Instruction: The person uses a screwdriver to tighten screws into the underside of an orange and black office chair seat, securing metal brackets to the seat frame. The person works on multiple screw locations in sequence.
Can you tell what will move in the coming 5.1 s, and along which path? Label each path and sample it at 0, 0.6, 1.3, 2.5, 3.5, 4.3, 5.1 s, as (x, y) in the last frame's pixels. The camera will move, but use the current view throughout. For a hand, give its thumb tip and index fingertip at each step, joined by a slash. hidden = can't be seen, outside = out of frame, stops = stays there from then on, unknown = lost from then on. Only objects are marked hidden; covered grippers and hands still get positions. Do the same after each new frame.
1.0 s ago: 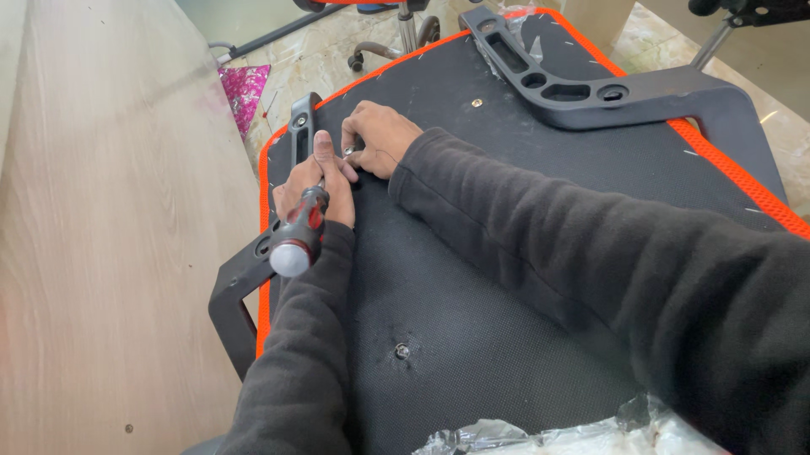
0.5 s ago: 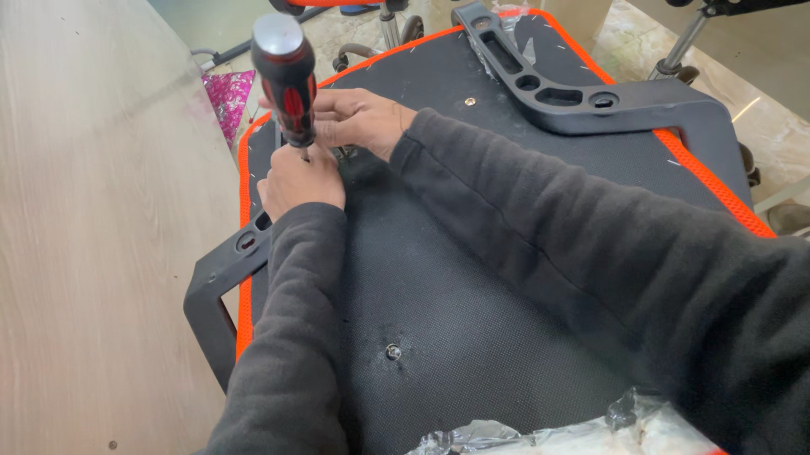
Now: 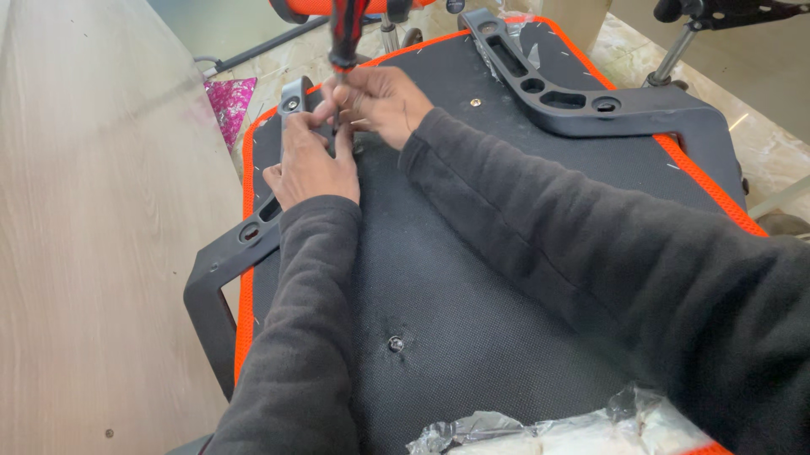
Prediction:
red and black screwdriver: (343, 53) (340, 54) (321, 60) (313, 36) (285, 39) (292, 36) (295, 40)
left hand: (345, 135)/(325, 133) (346, 150)/(338, 141) (353, 147)/(341, 148) (346, 132)/(340, 129) stops
right hand: (334, 88)/(321, 98) (339, 94)/(332, 98) (331, 97)/(322, 101) (321, 99)/(332, 92) stops

